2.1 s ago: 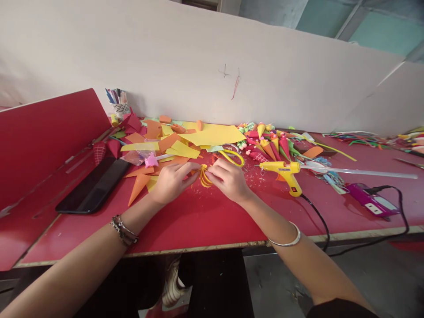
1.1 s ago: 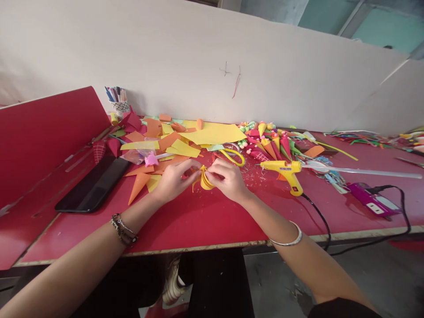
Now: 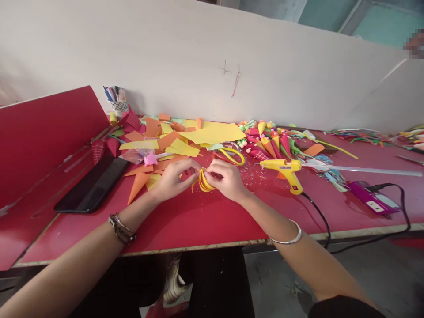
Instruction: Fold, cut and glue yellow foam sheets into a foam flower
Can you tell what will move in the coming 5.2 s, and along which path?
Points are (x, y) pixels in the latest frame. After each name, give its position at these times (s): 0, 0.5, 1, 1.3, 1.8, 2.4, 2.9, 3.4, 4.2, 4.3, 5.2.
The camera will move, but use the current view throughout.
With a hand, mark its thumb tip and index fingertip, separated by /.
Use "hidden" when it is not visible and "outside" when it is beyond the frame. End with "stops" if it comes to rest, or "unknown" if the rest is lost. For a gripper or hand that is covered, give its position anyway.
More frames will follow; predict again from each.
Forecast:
yellow foam petal cluster: (205, 181) (203, 172) (203, 176) (203, 179) (203, 181) (200, 169) (202, 164) (202, 167) (201, 175) stops
orange foam cone: (138, 185) (138, 185) (138, 185) (138, 185) (138, 185) (138, 185) (138, 185) (138, 185) (140, 180) (137, 182) (181, 152)
left hand: (198, 174)/(200, 174) (196, 172)/(198, 171) (197, 172)/(197, 175) (196, 173)/(195, 180) (196, 173)/(195, 180) (200, 176)/(200, 166) (195, 171)/(195, 158) (192, 168)/(189, 145) (154, 176)/(142, 164) (146, 184)/(132, 184) (186, 157)/(184, 149)
right hand: (206, 173)/(208, 180) (207, 172)/(206, 174) (207, 173)/(205, 176) (206, 172)/(206, 178) (205, 173)/(205, 178) (207, 171)/(207, 173) (211, 167)/(209, 170) (210, 168)/(208, 169) (212, 169)/(210, 172) (214, 167)/(211, 170) (292, 186)/(295, 180)

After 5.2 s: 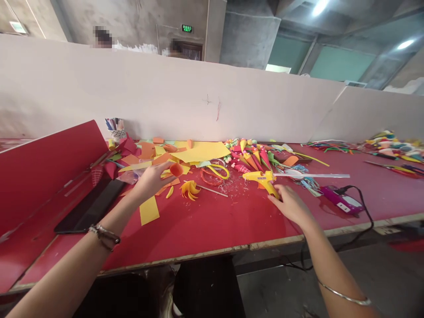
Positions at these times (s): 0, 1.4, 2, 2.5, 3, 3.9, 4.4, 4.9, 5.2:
orange foam cone: (172, 171) (175, 171) (176, 170) (180, 171) (182, 174) (181, 177) (182, 175) (178, 171) (177, 169)
yellow hot glue gun: (264, 180) (209, 163) (212, 163) (214, 162) (214, 160) (210, 165) stops
left hand: (177, 175)/(176, 168) (177, 175)/(177, 169) (176, 174)/(175, 167) (179, 176)/(178, 169) (184, 181)/(179, 182) (183, 180)/(183, 175) (182, 181)/(181, 175) (178, 177)/(177, 169) (174, 173)/(174, 166)
right hand: (272, 195)/(274, 190) (210, 175)/(214, 168) (217, 175)/(217, 168) (221, 171)/(221, 166) (222, 170)/(221, 162) (212, 174)/(216, 166) (219, 171)/(219, 166) stops

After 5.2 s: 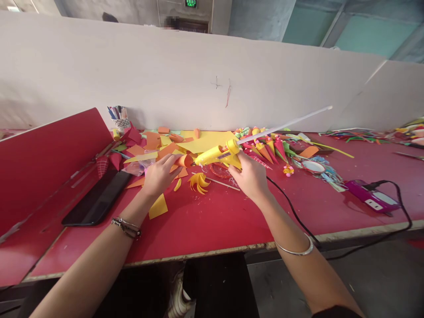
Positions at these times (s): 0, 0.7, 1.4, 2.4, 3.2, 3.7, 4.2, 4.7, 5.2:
orange foam cone: (184, 161) (189, 166) (189, 167) (185, 161) (183, 160) (179, 162) (176, 164) stops
yellow hot glue gun: (223, 155) (225, 151) (222, 153) (225, 151) (285, 173) (284, 178) stops
left hand: (181, 165)/(181, 157) (187, 171)/(186, 162) (189, 172)/(189, 166) (184, 167)/(183, 160) (182, 167)/(180, 159) (183, 168)/(176, 163) (180, 167)/(176, 166) (181, 169)/(178, 168) (182, 170)/(178, 170)
right hand: (233, 165)/(232, 158) (224, 165)/(232, 159) (223, 166)/(227, 160) (234, 163)/(233, 157) (286, 183)/(292, 181) (293, 199)/(304, 195) (200, 193)/(192, 167) (199, 182)/(194, 175) (201, 181)/(199, 176)

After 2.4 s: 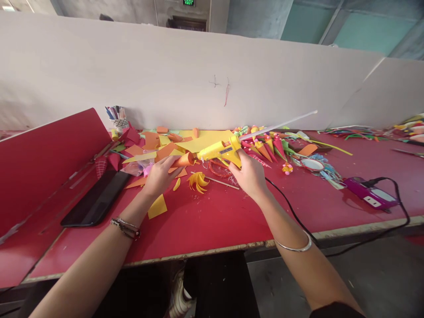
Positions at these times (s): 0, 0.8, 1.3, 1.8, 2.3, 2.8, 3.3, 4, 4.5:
yellow foam petal cluster: (198, 182) (198, 182) (198, 182) (198, 181) (198, 176) (201, 176) (203, 175) (203, 168) (200, 162)
orange foam cone: (184, 161) (182, 160) (177, 162) (175, 164) (173, 164) (173, 163) (174, 164) (176, 167) (187, 172)
yellow hot glue gun: (223, 150) (284, 171) (283, 177) stops
left hand: (183, 166)/(182, 159) (181, 166)/(179, 159) (181, 168)/(175, 163) (179, 167)/(174, 165) (180, 169)/(177, 167) (181, 169)/(177, 170) (182, 170)/(177, 171) (184, 172)/(179, 173) (192, 178)/(194, 175)
right hand: (233, 162)/(232, 156) (285, 181)/(291, 179) (292, 197)/(303, 193) (199, 192)/(191, 167) (198, 182)/(193, 174) (200, 180)/(198, 176) (201, 180)/(198, 175) (203, 169)/(201, 167) (203, 160)/(201, 156)

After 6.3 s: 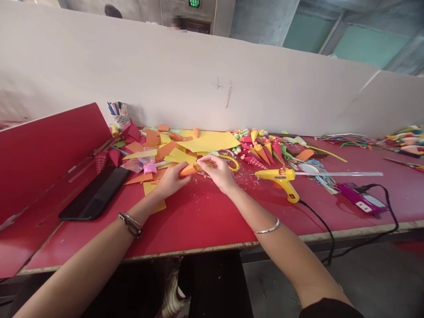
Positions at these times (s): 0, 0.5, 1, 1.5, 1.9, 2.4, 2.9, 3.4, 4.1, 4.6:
yellow foam petal cluster: (198, 165) (197, 166) (196, 166) (196, 168) (195, 164) (194, 167) (193, 169) (188, 165) (189, 169) (191, 169)

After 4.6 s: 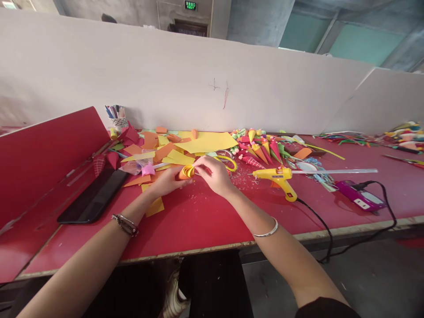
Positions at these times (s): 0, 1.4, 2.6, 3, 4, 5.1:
left hand: (191, 181)/(190, 178) (184, 176)/(183, 176) (122, 186)/(112, 172) (149, 176)/(144, 156) (187, 178)/(186, 175) (187, 178)/(186, 173)

